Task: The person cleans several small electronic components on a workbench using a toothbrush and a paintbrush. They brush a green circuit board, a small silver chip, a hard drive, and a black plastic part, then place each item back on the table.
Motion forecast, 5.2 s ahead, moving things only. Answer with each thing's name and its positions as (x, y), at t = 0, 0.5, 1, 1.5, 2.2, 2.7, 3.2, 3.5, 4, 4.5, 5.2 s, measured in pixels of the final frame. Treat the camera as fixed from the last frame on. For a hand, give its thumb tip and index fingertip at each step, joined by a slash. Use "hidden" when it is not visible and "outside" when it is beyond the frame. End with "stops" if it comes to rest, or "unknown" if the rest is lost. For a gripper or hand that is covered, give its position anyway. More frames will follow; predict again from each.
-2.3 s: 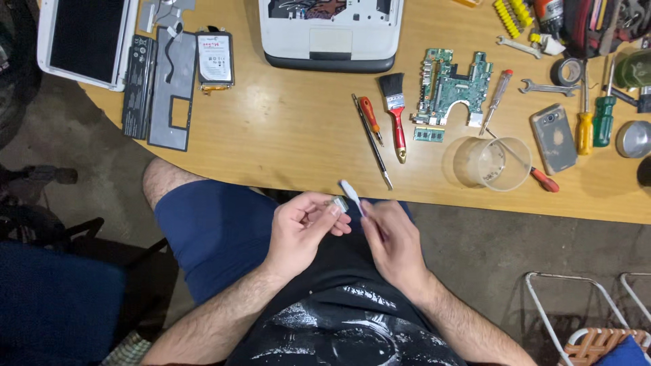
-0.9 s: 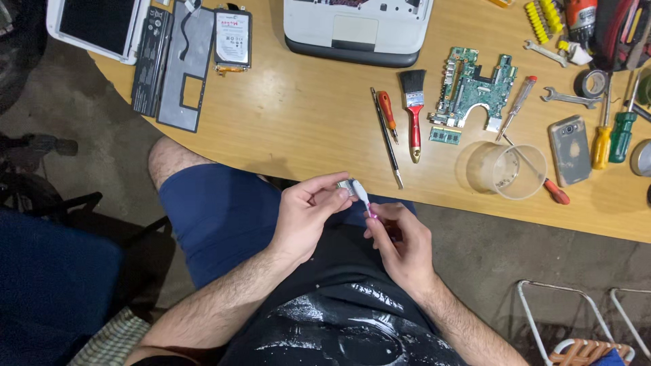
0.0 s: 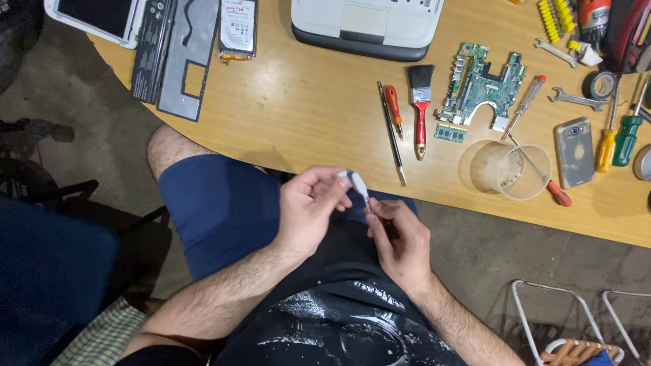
small silver and green chip card: (344, 178) (345, 181) (346, 185) (342, 188) (409, 187) (467, 152) (470, 139) stops
white and pink toothbrush: (367, 205) (368, 205) (371, 199) (367, 192) (433, 189) (454, 197) (447, 191) (449, 186) (374, 145) (350, 103) (348, 121)
left hand: (344, 181)/(346, 171) (347, 185)/(349, 174) (347, 190)/(348, 179) (346, 194)/(349, 182) (433, 196)/(443, 191) (484, 156)/(490, 143) (483, 143)/(494, 128) (465, 151)/(466, 149) (368, 174)/(361, 172) (287, 106)/(276, 116) (247, 56)/(211, 17)
right hand: (369, 215)/(370, 208) (370, 212)/(371, 209) (376, 209)/(373, 197) (372, 200)/(373, 192) (414, 191)/(425, 181) (449, 190)/(453, 192) (446, 185)/(450, 187) (463, 183)/(455, 182) (375, 151)/(376, 138) (346, 111)/(348, 99) (293, 143)/(296, 145)

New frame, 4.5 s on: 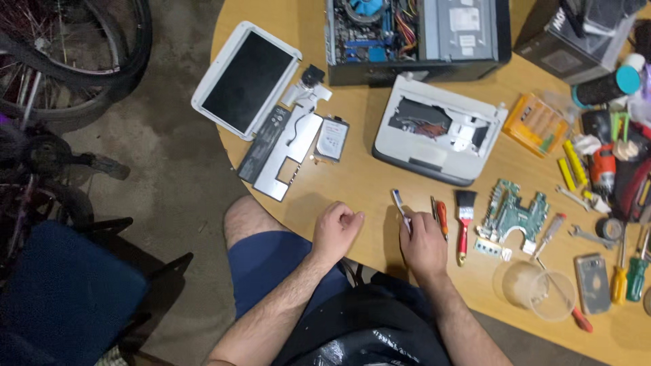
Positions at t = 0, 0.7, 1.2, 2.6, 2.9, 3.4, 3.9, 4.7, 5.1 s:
white and pink toothbrush: (405, 216) (401, 230) (401, 230) (440, 313) (440, 318) (439, 322) (451, 321) (457, 325) (465, 321)
laptop hard drive: (332, 139) (329, 151) (345, 231) (388, 320) (386, 321) (393, 326) (390, 323) (396, 324) (389, 321)
left hand: (362, 216)/(351, 222) (334, 170)/(316, 141) (352, 250)/(336, 217) (381, 305)/(417, 314) (377, 294)/(418, 314) (388, 303)/(419, 328) (380, 299)/(413, 321) (392, 301)/(423, 320) (382, 295)/(415, 314)
right hand: (404, 224)/(408, 216) (357, 244)/(359, 245) (356, 233)/(346, 228) (439, 318)/(434, 312) (442, 319)/(435, 316) (437, 322)/(431, 320) (448, 322)/(442, 321) (438, 320)/(433, 322) (443, 317)/(437, 315)

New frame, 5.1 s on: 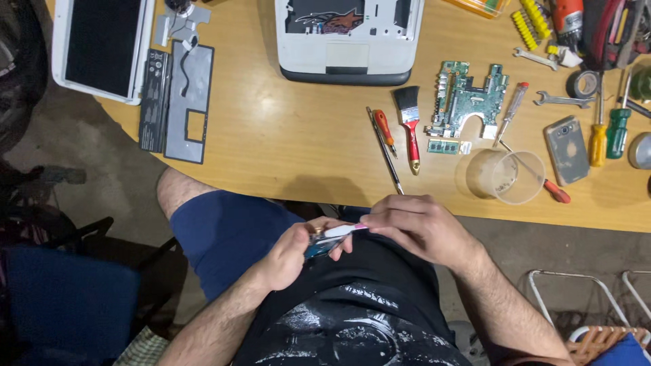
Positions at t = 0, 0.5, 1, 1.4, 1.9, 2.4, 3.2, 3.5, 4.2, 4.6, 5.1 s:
white and pink toothbrush: (360, 226) (335, 141) (335, 151) stops
laptop hard drive: (323, 245) (310, 229) (322, 230) (318, 232) (323, 237) (321, 239) (321, 240) (321, 241) (323, 240) (326, 241) (326, 245)
long thin black paintbrush: (384, 150) (384, 150) (377, 145) (465, 214) (467, 253) (447, 282) (460, 273) (466, 276) (476, 248) (480, 270) (478, 249)
left hand: (299, 222)/(352, 229) (274, 219)/(336, 207) (289, 250)/(344, 211) (305, 270)/(336, 205) (323, 283)/(337, 209) (324, 287)/(338, 209) (328, 286)/(339, 207) (326, 286)/(338, 209) (342, 286)/(335, 203) (349, 286)/(342, 204) (340, 298)/(338, 212)
right hand: (368, 226)/(363, 226) (340, 151)/(342, 150) (384, 172)/(394, 171) (385, 229)/(415, 221) (367, 230)/(399, 236) (348, 258)/(380, 263) (355, 248)/(379, 253) (362, 251)/(388, 259) (374, 237)/(404, 242) (374, 258)/(407, 257) (387, 226)/(416, 227)

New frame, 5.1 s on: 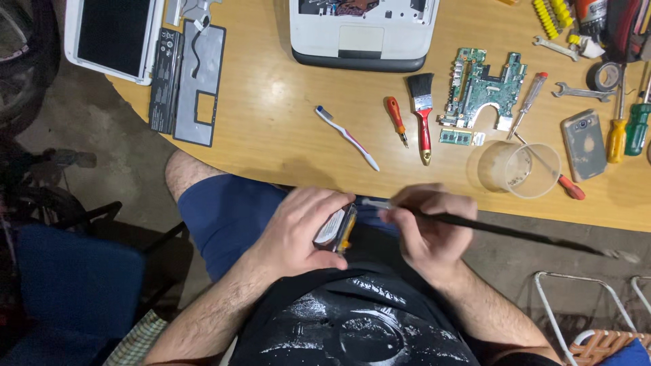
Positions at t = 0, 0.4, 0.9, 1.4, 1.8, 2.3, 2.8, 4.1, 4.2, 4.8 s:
white and pink toothbrush: (348, 136) (348, 136) (348, 136) (348, 136) (348, 136) (348, 136) (348, 136) (367, 206) (372, 205) (364, 205)
laptop hard drive: (336, 227) (335, 225) (332, 226) (332, 224) (330, 222) (326, 222) (318, 217) (318, 227) stops
long thin black paintbrush: (498, 230) (483, 253) (482, 242) (469, 246) (474, 238) (470, 238) (364, 126) stops
left hand: (349, 280)/(349, 195) (340, 269)/(358, 197) (340, 269)/(349, 197) (340, 267)/(348, 196) (340, 265)/(346, 193) (338, 262)/(345, 192) (304, 241)/(340, 199) (292, 199)/(346, 204) (293, 199)/(346, 206) (299, 201)/(346, 220)
right hand: (400, 208)/(430, 210) (373, 240)/(407, 243) (381, 222)/(413, 232) (369, 234)/(400, 243) (376, 217)/(406, 229) (365, 211)/(381, 218) (375, 145)/(375, 125) (374, 209)/(371, 206) (380, 209)/(379, 207) (375, 208)/(375, 207)

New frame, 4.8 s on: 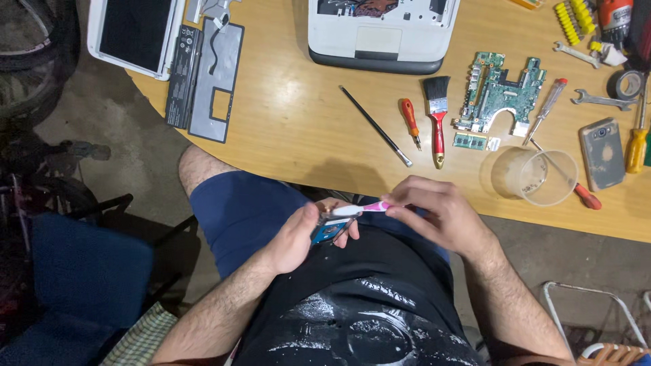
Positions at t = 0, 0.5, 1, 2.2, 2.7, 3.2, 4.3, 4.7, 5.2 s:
white and pink toothbrush: (376, 206) (374, 207) (381, 205) (361, 151) (350, 146) stops
laptop hard drive: (331, 229) (331, 228) (321, 226) (291, 220) (309, 225) (314, 214) (323, 220) (321, 221) (326, 218)
long thin black paintbrush: (375, 126) (375, 126) (375, 126) (375, 126) (367, 125) (436, 194) (437, 232) (436, 224) (434, 214)
left hand: (310, 200)/(356, 222) (314, 200)/(355, 224) (301, 200)/(349, 223) (253, 207)/(322, 201) (271, 246)/(334, 208) (301, 246)/(332, 188) (329, 262)/(340, 193) (327, 261)/(339, 195) (334, 257)/(342, 192)
right hand: (386, 211)/(386, 209) (379, 211)/(380, 210) (388, 210)/(390, 209) (368, 157)/(368, 151) (379, 142)/(389, 133) (381, 220)/(409, 212) (369, 229)/(394, 230) (371, 221)/(395, 221) (363, 228)/(387, 226)

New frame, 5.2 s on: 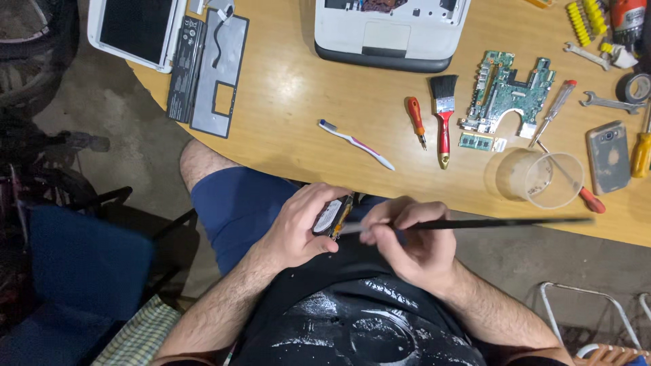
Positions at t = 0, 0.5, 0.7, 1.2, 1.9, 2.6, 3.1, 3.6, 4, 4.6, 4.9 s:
laptop hard drive: (332, 217) (339, 216) (359, 213) (369, 210) (389, 185) (462, 183) (485, 181) (470, 175) stops
long thin black paintbrush: (468, 224) (486, 194) (412, 196) (468, 201) (471, 196) (502, 207) (495, 212) (387, 158) (328, 143) (362, 104) (362, 104)
left hand: (340, 256)/(348, 190) (354, 261)/(350, 190) (384, 245)/(369, 182) (367, 207)/(369, 192) (391, 177)/(397, 165) (479, 207)/(484, 163) (484, 205)/(504, 155) (387, 156)/(395, 145) (324, 146)/(326, 138) outside outside
right hand: (371, 228)/(396, 226) (415, 188)/(420, 189) (363, 227)/(370, 203) (401, 195)/(396, 199) (449, 196)/(436, 190) (481, 212)/(486, 199) (481, 218)/(472, 203) (379, 180)/(383, 165) (329, 159)/(335, 152) (305, 163)/(302, 148) (305, 155)/(305, 158)

